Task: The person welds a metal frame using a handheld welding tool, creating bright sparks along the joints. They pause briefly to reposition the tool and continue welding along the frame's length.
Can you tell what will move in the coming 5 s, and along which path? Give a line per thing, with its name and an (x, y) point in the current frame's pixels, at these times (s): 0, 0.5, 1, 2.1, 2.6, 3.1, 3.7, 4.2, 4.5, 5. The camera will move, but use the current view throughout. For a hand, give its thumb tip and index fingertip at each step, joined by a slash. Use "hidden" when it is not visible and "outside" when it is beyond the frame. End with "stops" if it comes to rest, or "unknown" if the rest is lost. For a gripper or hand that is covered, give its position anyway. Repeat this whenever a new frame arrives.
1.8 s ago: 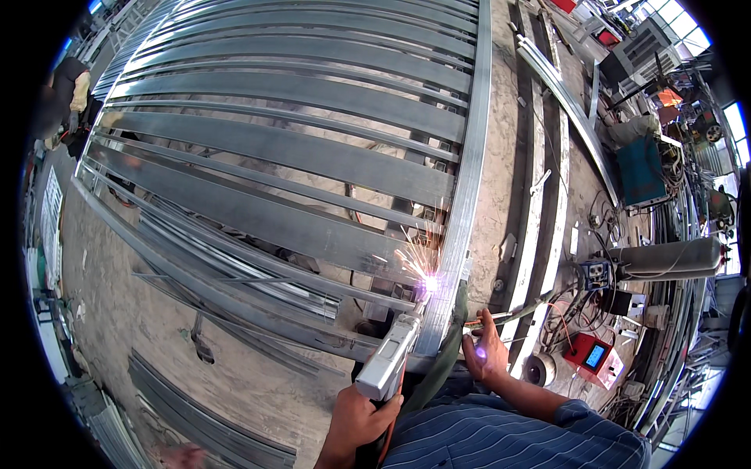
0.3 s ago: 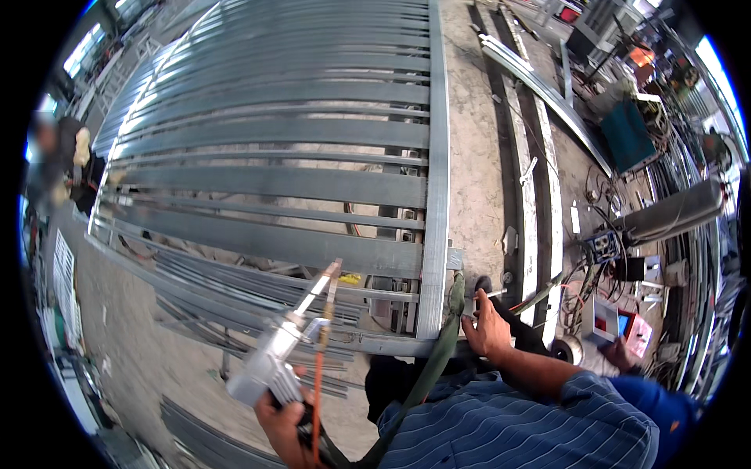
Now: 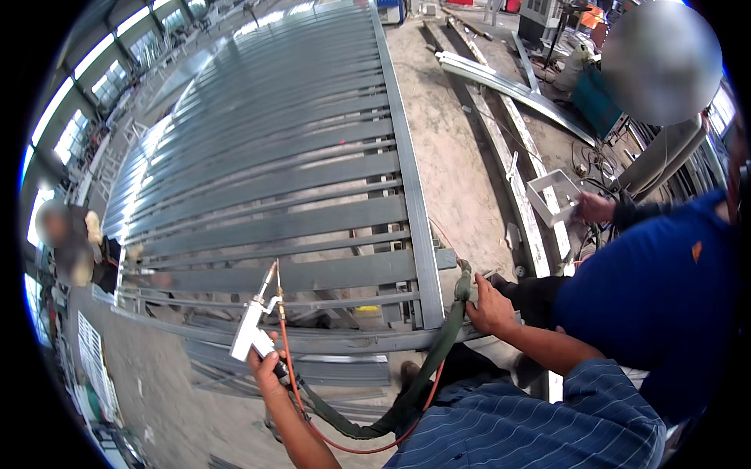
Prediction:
silver handheld welding gun: (251, 328) (256, 314) (266, 307) (260, 310) (265, 305) (264, 296) (259, 312) stops
white cigarette: (487, 274) (494, 272) (503, 270) hidden outside hidden hidden outside (430, 370) (504, 272)
left hand: (272, 358)/(258, 337) (276, 333)/(267, 320) (285, 324)/(280, 318) (283, 320)/(283, 317) (284, 319)/(284, 314) (284, 317)/(282, 310) (279, 325)/(278, 321) (277, 329)/(276, 323) (279, 324)/(278, 320) (281, 324)/(281, 319)
right hand: (465, 306)/(478, 277) (468, 303)/(479, 272) (468, 297)/(487, 260) unknown

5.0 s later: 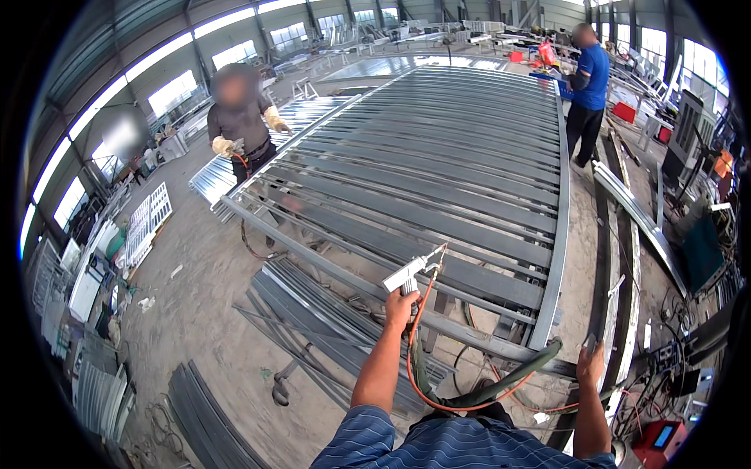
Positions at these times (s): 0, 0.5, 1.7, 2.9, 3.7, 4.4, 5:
silver handheld welding gun: (406, 274) (400, 274) (388, 267) (400, 271) (402, 272) (411, 272) (412, 272)
white cigarette: (590, 344) (594, 348) (592, 347) (599, 360) (599, 358) (551, 351) (413, 315)
left hand: (418, 292)/(417, 290) (412, 292)/(410, 285) (391, 283)/(394, 285) (410, 289)/(409, 286) (415, 290)/(414, 286) (421, 289)/(419, 288) (421, 288)/(420, 284)
right hand: (584, 350)/(603, 338) (574, 347)/(587, 346) (572, 347)/(586, 345) (581, 359)/(594, 354) (585, 360)/(594, 354) (587, 357)/(600, 344) (424, 386)/(404, 314)

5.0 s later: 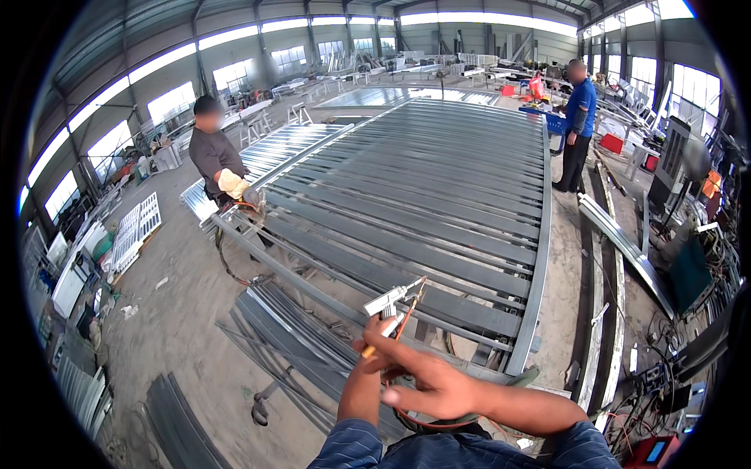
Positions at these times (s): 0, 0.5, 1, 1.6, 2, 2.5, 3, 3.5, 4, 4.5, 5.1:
silver handheld welding gun: (386, 303) (374, 304) stops
white cigarette: (379, 339) (457, 423) (497, 272) (442, 299) (341, 329) (513, 424) (542, 439) (534, 418) (571, 370) (582, 377) (576, 376)
right hand: (389, 403)/(371, 337) (590, 459)/(453, 442) (468, 355)/(481, 259) (433, 354)/(431, 304) (342, 403)/(327, 341) (636, 465)/(493, 453) outside outside/(534, 409) (561, 375)/(584, 365) (556, 380)/(574, 373) (560, 381)/(573, 373)

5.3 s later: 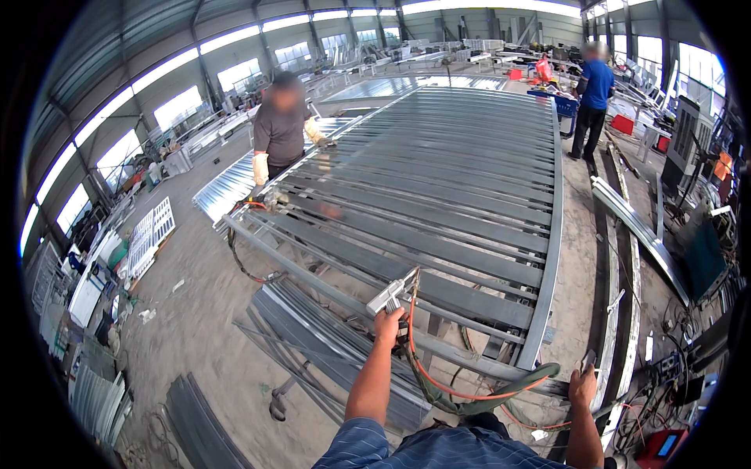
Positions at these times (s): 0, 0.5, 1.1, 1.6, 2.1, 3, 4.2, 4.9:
silver handheld welding gun: (387, 297) (392, 297) (381, 298) (378, 297) (306, 284) (451, 355) (485, 365) (485, 365)
white cigarette: (594, 369) (596, 373) (592, 377) (589, 380) (582, 381) (598, 373) hidden hidden
left hand: (402, 309)/(401, 309) (401, 311)/(400, 311) (393, 310)/(391, 308) (385, 310)/(382, 310) (306, 300)/(313, 290) (447, 369)/(451, 363) (491, 378)/(488, 375) (492, 378)/(489, 373)
right hand: (576, 373)/(590, 365) (574, 377)/(589, 368) (571, 379)/(586, 372) (565, 383)/(578, 378) (560, 387)/(572, 379) (574, 384)/(588, 373) stops

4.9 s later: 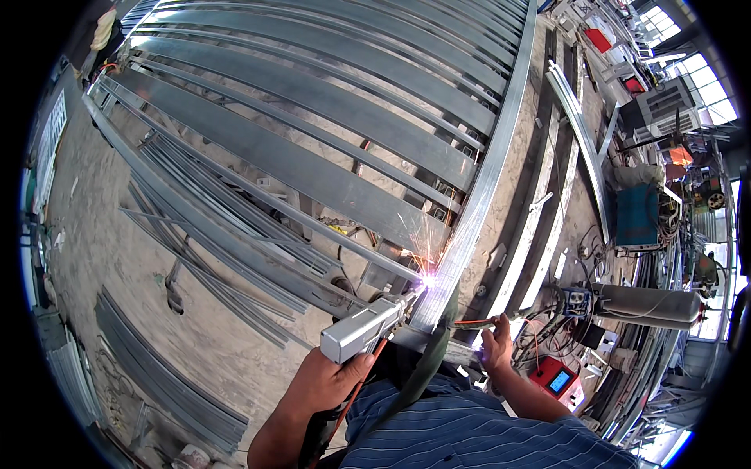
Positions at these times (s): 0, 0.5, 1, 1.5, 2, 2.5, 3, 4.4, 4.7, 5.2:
silver handheld welding gun: (363, 328) (362, 331) (364, 343) (350, 319) (363, 304) (367, 308) (368, 309) (381, 336) (393, 352) (395, 354)
left hand: (370, 358)/(369, 339) (368, 362)/(367, 340) (366, 373)/(364, 350) (358, 352)/(359, 325) (370, 332)/(369, 325) (375, 335)/(373, 324) (375, 337)/(375, 327) (387, 374)/(383, 346) (398, 385)/(385, 335) (399, 392)/(396, 359)
right hand: (486, 332)/(502, 316) (487, 331)/(504, 316) (487, 330)/(504, 315) (486, 331)/(503, 315) (485, 336)/(503, 316) (484, 337)/(503, 317) (485, 337)/(502, 318) (494, 330)/(508, 312) (501, 324)/(512, 307) (501, 324)/(514, 306)

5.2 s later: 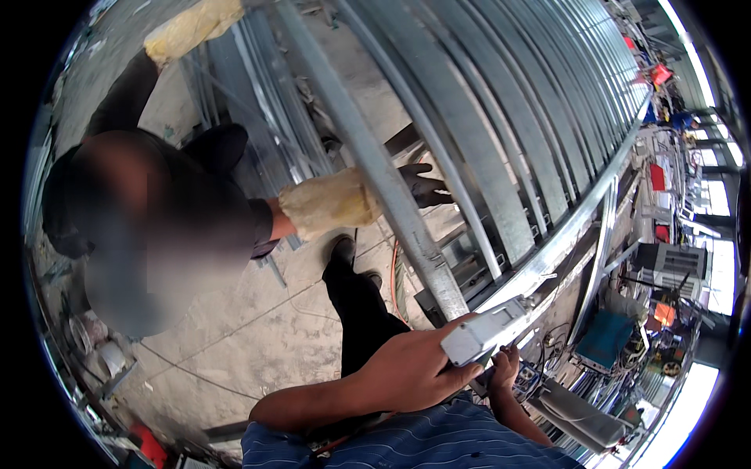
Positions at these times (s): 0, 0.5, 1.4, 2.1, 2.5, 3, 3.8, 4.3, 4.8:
silver handheld welding gun: (485, 331) (475, 295) (501, 252) (505, 256) (499, 258) (496, 260) (488, 263) stops
left hand: (477, 372)/(475, 337) (472, 342)/(468, 319) (504, 290)/(494, 270) (507, 295)/(503, 274) (502, 297)/(494, 277) (498, 300)/(492, 279) (488, 306)/(483, 280) (487, 306)/(481, 282) (486, 307)/(479, 285)
right hand: (500, 354)/(511, 344) (490, 356)/(503, 348) (481, 362)/(498, 351) stops

